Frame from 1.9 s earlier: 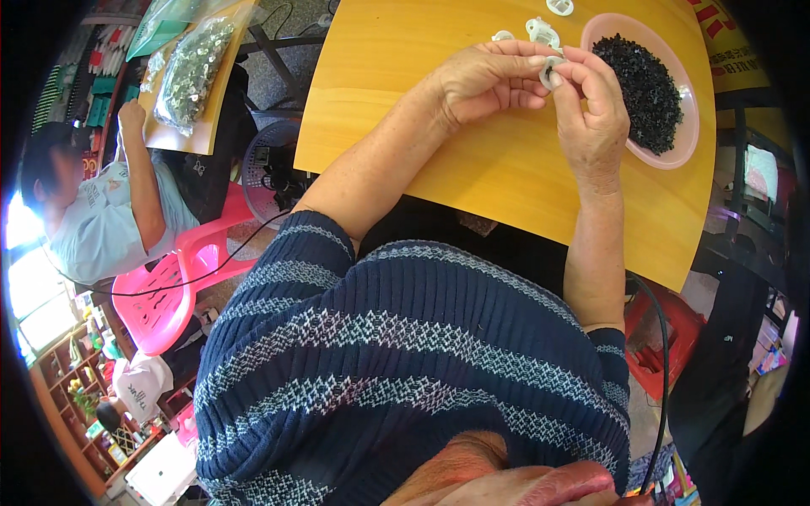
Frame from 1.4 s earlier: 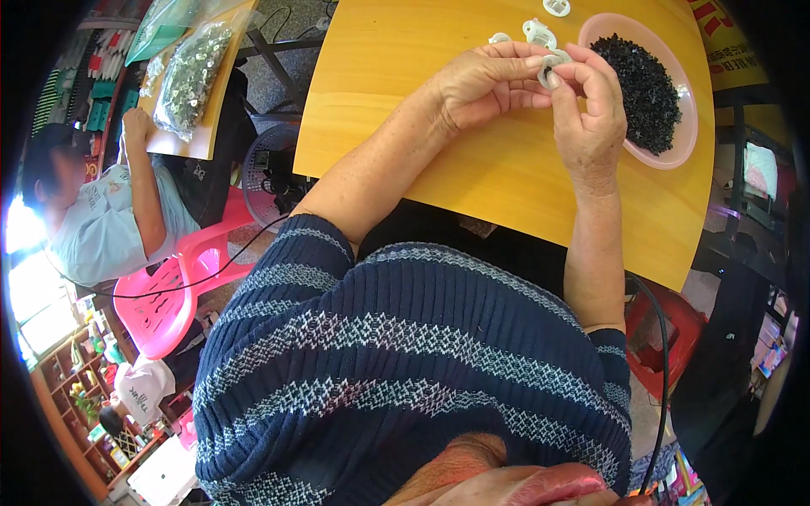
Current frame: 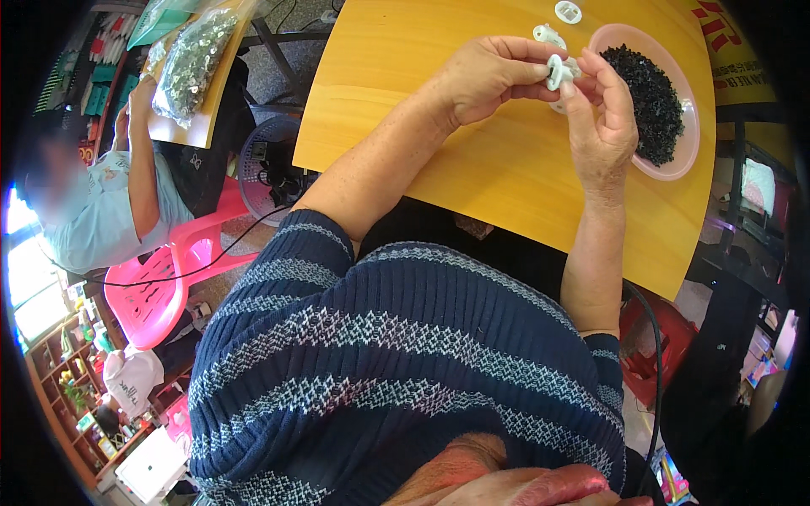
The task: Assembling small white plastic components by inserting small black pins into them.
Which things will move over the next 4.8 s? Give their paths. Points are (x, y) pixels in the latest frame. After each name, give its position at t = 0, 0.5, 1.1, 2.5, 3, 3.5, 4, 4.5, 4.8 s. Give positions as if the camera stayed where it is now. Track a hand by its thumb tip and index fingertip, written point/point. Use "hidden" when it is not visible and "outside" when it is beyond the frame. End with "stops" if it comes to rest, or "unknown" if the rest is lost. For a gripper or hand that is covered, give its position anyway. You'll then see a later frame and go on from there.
white round plastic component: (559, 72) (560, 80) (549, 83) (505, 28) (550, 66) (547, 75) (558, 70) outside hidden
left hand: (548, 64)/(563, 57) (552, 81)/(564, 64) (544, 90)/(559, 74) (503, 21)/(510, 19) (530, 57)/(547, 52) (539, 65)/(550, 56) (548, 74)/(556, 56) outside outside
right hand: (570, 84)/(581, 56) (563, 85)/(574, 67) (551, 90)/(567, 79) (565, 88)/(567, 64) (576, 80)/(570, 59) (565, 83)/(559, 66) (575, 80)/(568, 62) (562, 89)/(552, 76) (529, 91)/(524, 83)

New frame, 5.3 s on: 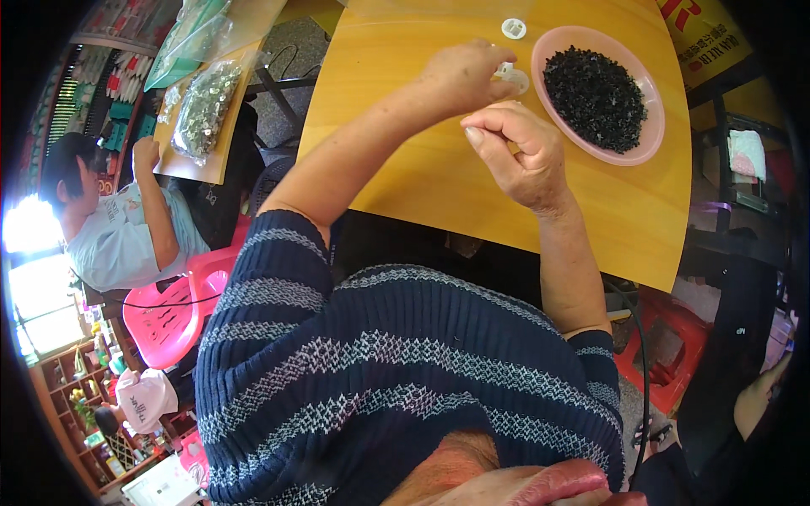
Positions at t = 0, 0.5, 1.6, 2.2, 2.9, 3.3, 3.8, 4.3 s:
white round plastic component: (471, 68) (494, 67) (468, 71) (472, 74) (469, 74) (467, 74) (473, 74) (488, 74)
left hand: (508, 80)/(508, 59) (494, 64)/(505, 56) (508, 73)/(508, 69) (512, 82)/(510, 76) (503, 80)/(501, 75) (499, 74)/(498, 69) (485, 65)/(505, 55) (492, 67)/(514, 58)
right hand: (480, 127)/(478, 124) (593, 94)/(590, 87) (526, 72)/(518, 65) (526, 75)/(519, 61) (517, 77)/(516, 77) (514, 79)/(517, 75) (533, 71)/(529, 70) (523, 73)/(521, 72)

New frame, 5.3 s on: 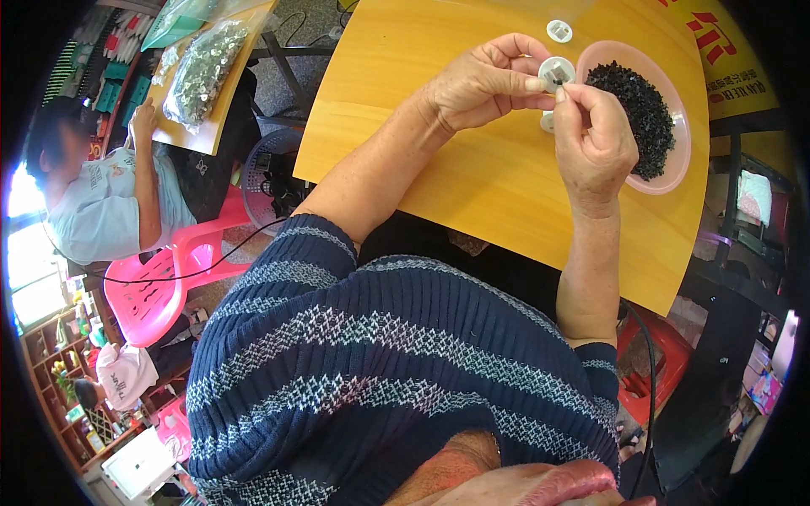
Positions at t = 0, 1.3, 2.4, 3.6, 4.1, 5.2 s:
white round plastic component: (557, 75) (553, 70) (562, 74) (556, 96) (547, 89) (550, 90)
small black pin: (558, 81) (583, 81) (555, 83) hidden (541, 87) (545, 89)
left hand: (536, 80)/(548, 56) (529, 54)/(557, 57) (545, 68)/(554, 62) (556, 93)/(557, 88) (537, 64)/(550, 77) (542, 65)/(550, 72)
right hand: (564, 93)/(570, 94) (588, 88)/(587, 84) (563, 91)/(566, 88) (547, 101)/(557, 93) (553, 96)/(562, 72) (544, 102)/(554, 88)

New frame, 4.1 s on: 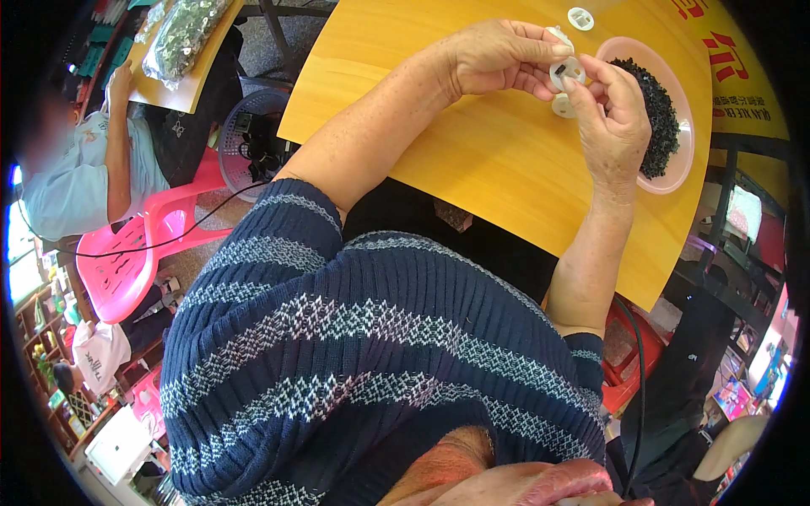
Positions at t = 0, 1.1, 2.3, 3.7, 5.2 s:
left hand: (561, 46)/(570, 62) (566, 48)/(571, 57) (566, 51)/(572, 70) (569, 54)/(575, 64) (560, 58)/(558, 45)
right hand: (573, 81)/(586, 59) (562, 85)/(575, 73) (574, 81)/(581, 67) (568, 89)/(577, 78) (629, 108)/(632, 96)

